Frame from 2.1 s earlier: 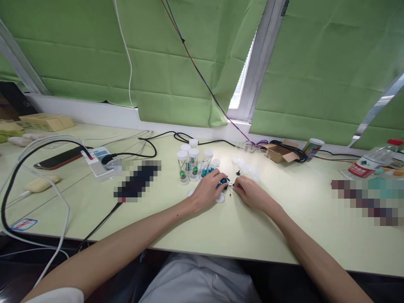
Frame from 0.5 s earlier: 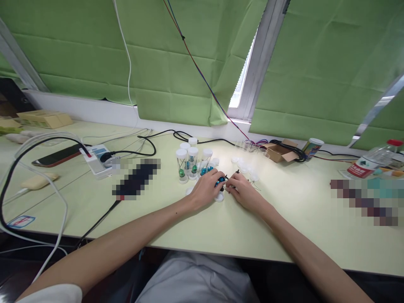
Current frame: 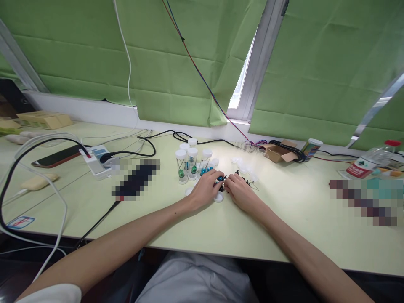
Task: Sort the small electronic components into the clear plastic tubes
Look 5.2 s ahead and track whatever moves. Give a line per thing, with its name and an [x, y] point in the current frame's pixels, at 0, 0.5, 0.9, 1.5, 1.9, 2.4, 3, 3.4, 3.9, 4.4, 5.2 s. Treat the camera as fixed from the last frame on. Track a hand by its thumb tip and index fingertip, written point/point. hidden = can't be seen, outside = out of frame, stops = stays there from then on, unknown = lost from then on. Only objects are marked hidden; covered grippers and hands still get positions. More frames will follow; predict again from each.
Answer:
thin metal pin: hidden hidden hidden hidden [225, 181] [227, 177] [231, 180] [234, 166] [227, 169] [221, 172] [222, 171]
right hand: [227, 185]/[225, 191] [225, 188]/[224, 190] [227, 187]/[226, 192] [227, 188]/[226, 193] [228, 183]/[228, 187] [231, 178]/[232, 181] [236, 174]/[233, 175] [240, 160]/[235, 161] [232, 161]/[226, 161] [224, 171]/[218, 172] [224, 174]/[221, 177]

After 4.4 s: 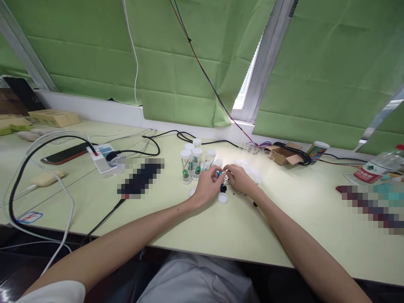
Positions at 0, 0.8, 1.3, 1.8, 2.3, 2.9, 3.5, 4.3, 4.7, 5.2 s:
thin metal pin: [225, 173] [226, 171] [226, 171] [229, 163] [229, 167] stops
thin metal pin with black tip: hidden hidden hidden [231, 156] [231, 159] [230, 160] [229, 163] stops
right hand: [228, 171]/[222, 173] [228, 175]/[225, 178] [229, 169]/[228, 172] [237, 158]/[236, 163] [239, 158]/[237, 164] [238, 159]/[236, 164] [236, 160]/[234, 165] [234, 163]/[232, 167] [232, 163]/[231, 167] [233, 161]/[232, 165]

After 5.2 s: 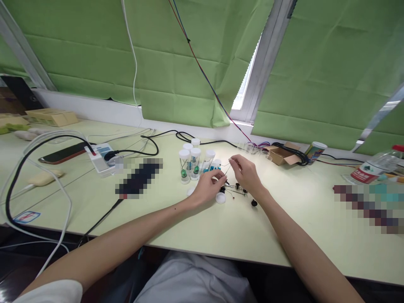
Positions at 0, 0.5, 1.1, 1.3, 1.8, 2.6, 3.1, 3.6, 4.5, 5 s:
right hand: [232, 161]/[231, 165] [238, 178]/[240, 183] [245, 187]/[244, 190] [245, 187]/[244, 190] [242, 184]/[245, 188] [243, 185]/[243, 189] [242, 184]/[243, 188] [241, 182]/[243, 187] [245, 184]/[243, 187] [245, 186]/[243, 188]

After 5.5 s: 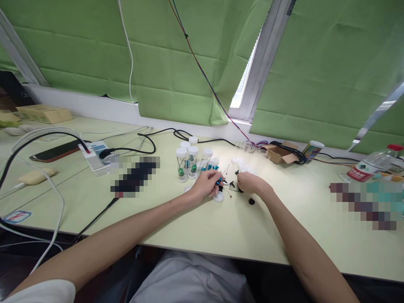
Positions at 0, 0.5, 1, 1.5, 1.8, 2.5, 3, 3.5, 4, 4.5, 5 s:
right hand: [242, 185]/[241, 188] [241, 188]/[242, 190] [241, 189]/[241, 190] [242, 190]/[241, 190] [244, 191]/[242, 191] [244, 190]/[242, 191] [240, 182]/[239, 185] [227, 176]/[230, 180] [223, 174]/[227, 180] stops

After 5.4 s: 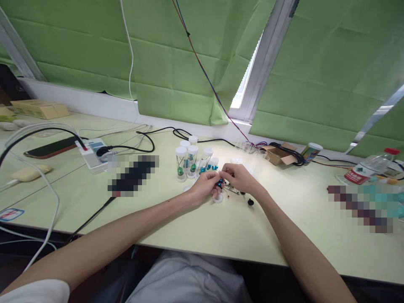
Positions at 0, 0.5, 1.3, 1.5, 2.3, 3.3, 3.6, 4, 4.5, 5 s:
right hand: [221, 173]/[224, 178] [226, 164]/[221, 165] [228, 162]/[224, 163] [228, 162]/[224, 164] [226, 163]/[223, 165] [226, 163]/[223, 166] stops

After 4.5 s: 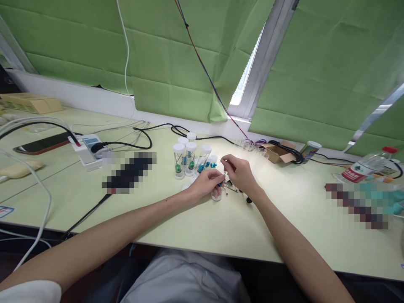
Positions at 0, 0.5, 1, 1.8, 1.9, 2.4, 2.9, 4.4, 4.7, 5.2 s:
left hand: [228, 176]/[224, 182] [228, 175]/[224, 181] [225, 173]/[223, 178] [221, 169]/[219, 174] [222, 169]/[220, 174] [224, 171]/[221, 176] [227, 174]/[223, 181] [226, 173]/[218, 177] [224, 170]/[218, 178] [222, 171]/[219, 177]
right hand: [224, 162]/[222, 165] [223, 162]/[221, 166] [224, 160]/[224, 163] [225, 157]/[228, 158] [225, 156]/[228, 158] [227, 156]/[229, 155] [226, 156]/[227, 157] [229, 164]/[227, 166] [229, 164]/[228, 166] [225, 166]/[225, 168]

